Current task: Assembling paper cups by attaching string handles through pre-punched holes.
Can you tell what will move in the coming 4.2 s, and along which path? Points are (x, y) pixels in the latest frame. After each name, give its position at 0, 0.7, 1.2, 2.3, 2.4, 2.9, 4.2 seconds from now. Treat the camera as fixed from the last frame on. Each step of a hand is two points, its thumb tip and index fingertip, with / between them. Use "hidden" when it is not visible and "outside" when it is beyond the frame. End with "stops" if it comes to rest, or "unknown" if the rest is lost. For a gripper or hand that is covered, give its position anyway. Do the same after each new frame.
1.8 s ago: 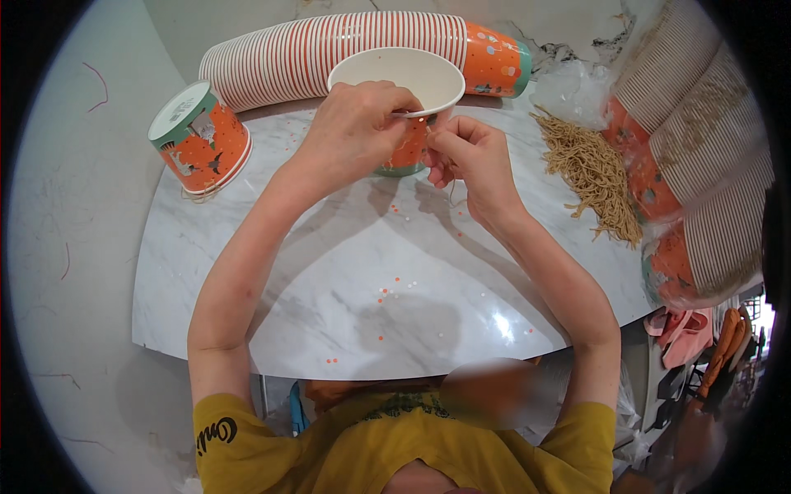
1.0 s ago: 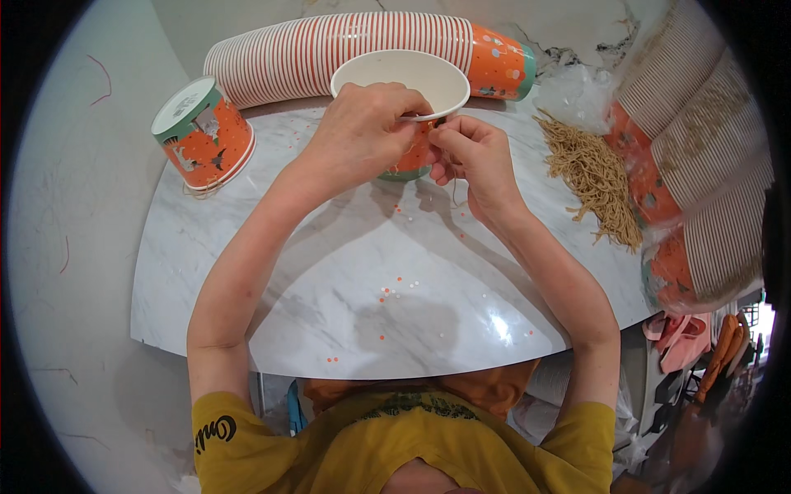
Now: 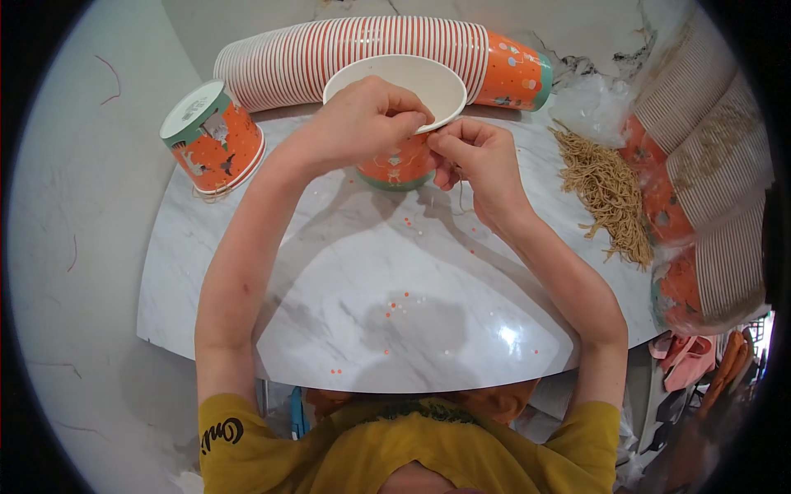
orange paper cup with white interior: (395, 120) (389, 125) (381, 116) (422, 117) stops
tan twine string: (459, 184) (455, 187) (419, 172) (422, 180) (422, 180) (422, 169) (414, 157)
left hand: (416, 124)/(421, 128) (412, 133)/(409, 138) (402, 133)/(398, 129) (399, 170)/(397, 166) (396, 160)/(392, 154) (425, 160)/(417, 154) (403, 145)/(409, 148)
right hand: (434, 138)/(436, 150) (427, 141)/(427, 153) (414, 160)/(406, 171) (418, 158)/(399, 157) (418, 154)/(400, 157) (417, 164)/(405, 179) (423, 166)/(419, 154)

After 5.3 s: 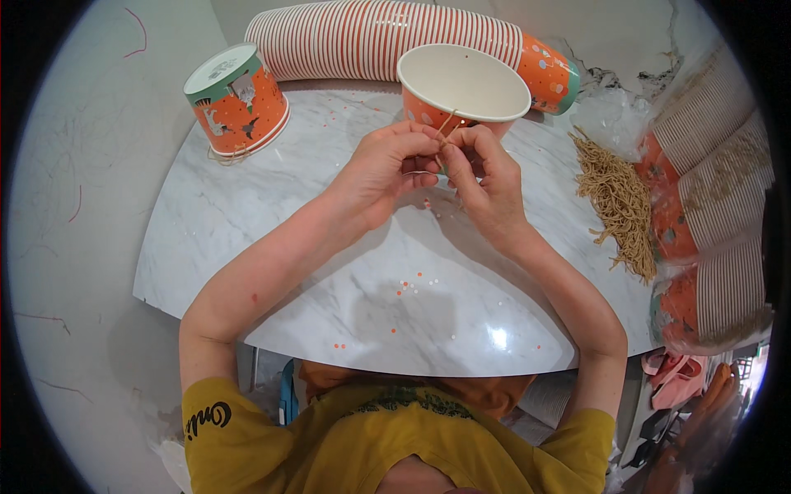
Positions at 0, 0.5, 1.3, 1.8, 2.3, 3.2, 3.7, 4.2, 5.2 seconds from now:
left hand: (436, 140)/(438, 139) (432, 131)/(431, 134) (430, 145)/(427, 135) (437, 152)/(428, 150) (433, 138)/(426, 134) (435, 133)/(434, 129) (444, 144)/(438, 142) (436, 133)/(437, 137) (428, 118)/(425, 125)
right hand: (446, 152)/(449, 150) (443, 156)/(448, 151) (450, 133)/(455, 129) (443, 142)/(448, 136) (448, 138)/(451, 131) (451, 133)/(454, 132) (452, 133)/(456, 129) (457, 131)/(458, 131) (447, 139)/(451, 132)

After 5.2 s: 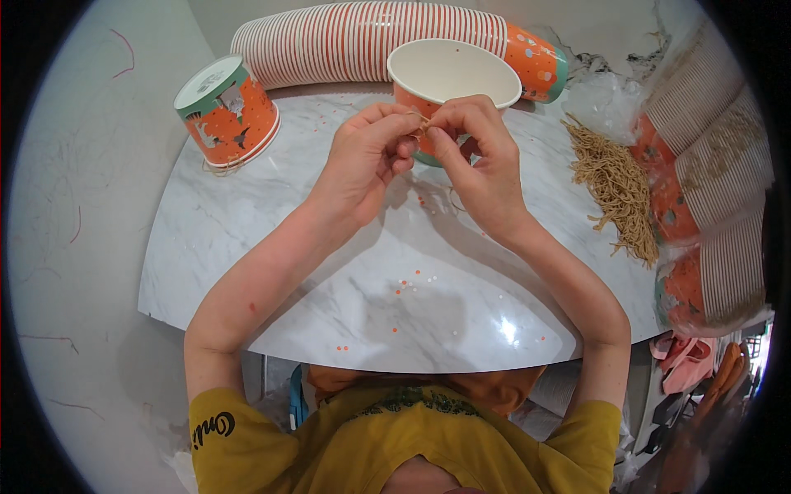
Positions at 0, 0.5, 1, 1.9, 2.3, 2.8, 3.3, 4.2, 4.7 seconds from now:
tan twine string: (424, 126) (433, 120) (430, 126) (424, 128) (424, 129) (438, 126) (449, 141) (467, 164) (455, 152)
left hand: (414, 116)/(413, 122) (428, 135)/(424, 129) (417, 132)/(423, 120) (421, 124)/(419, 117) (417, 120)/(415, 116) (426, 126)/(422, 121) (438, 143)/(440, 137) (462, 125)/(457, 135) (465, 121)/(457, 132)
right hand: (435, 135)/(439, 128) (443, 125)/(446, 119) (439, 132)/(438, 124) (440, 139)/(436, 126) (439, 141)/(437, 129) (454, 118)/(449, 119) (468, 138)/(459, 134) (485, 154)/(472, 152) (461, 154)/(456, 165)

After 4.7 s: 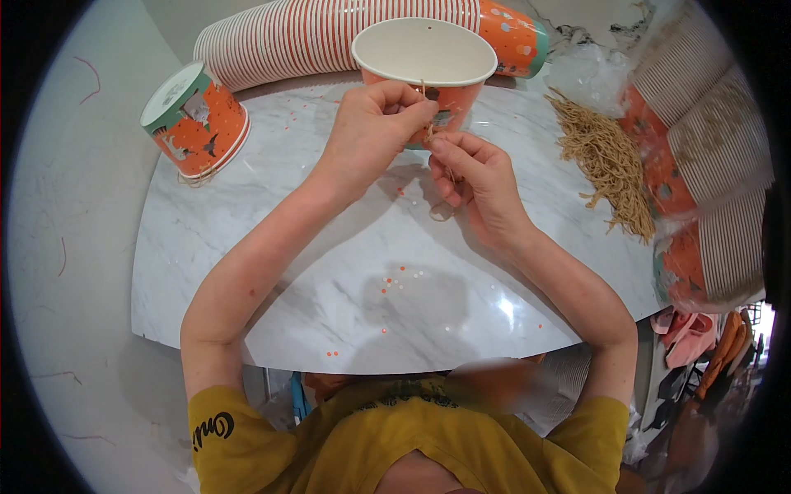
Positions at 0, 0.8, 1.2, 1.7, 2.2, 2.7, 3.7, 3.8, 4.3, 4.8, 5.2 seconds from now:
tan twine string: (431, 138) (437, 137) (444, 140) (443, 149) (450, 157) (450, 157) (450, 142) (449, 147) (445, 140) (452, 157) (450, 157)
left hand: (439, 104)/(432, 117) (423, 93)/(424, 111) (433, 105)/(434, 120) (448, 132)/(444, 137) (444, 127)/(440, 137) (446, 128)/(442, 136) (448, 124)/(449, 133) (448, 125)/(449, 134) (440, 119)/(443, 127) stops
right hand: (438, 140)/(434, 152) (440, 148)/(441, 155) (446, 152)/(444, 159) (448, 157)/(447, 163) (460, 146)/(442, 155) (469, 129)/(443, 146) (460, 138)/(443, 152) (460, 138)/(443, 153) (458, 140)/(442, 160) (472, 138)/(435, 160) (463, 151)/(431, 170)

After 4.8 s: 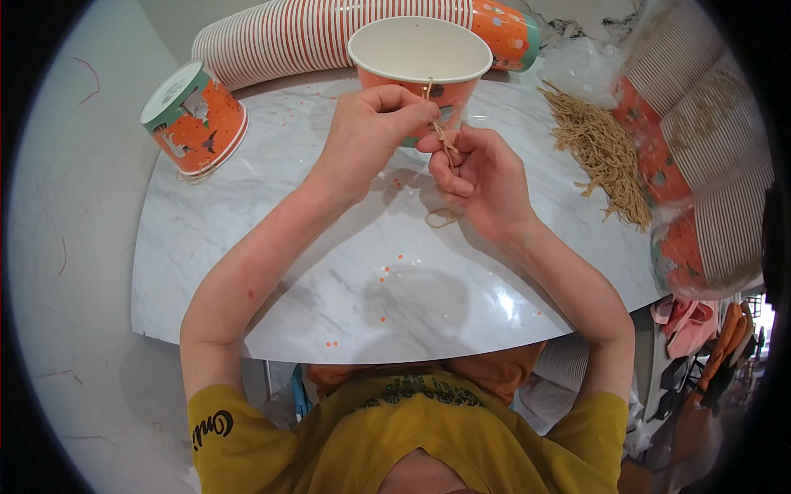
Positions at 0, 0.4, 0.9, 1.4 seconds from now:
right hand: (464, 126)/(428, 149) (456, 140)/(425, 159) (440, 148)/(422, 166) (440, 147)/(423, 167)

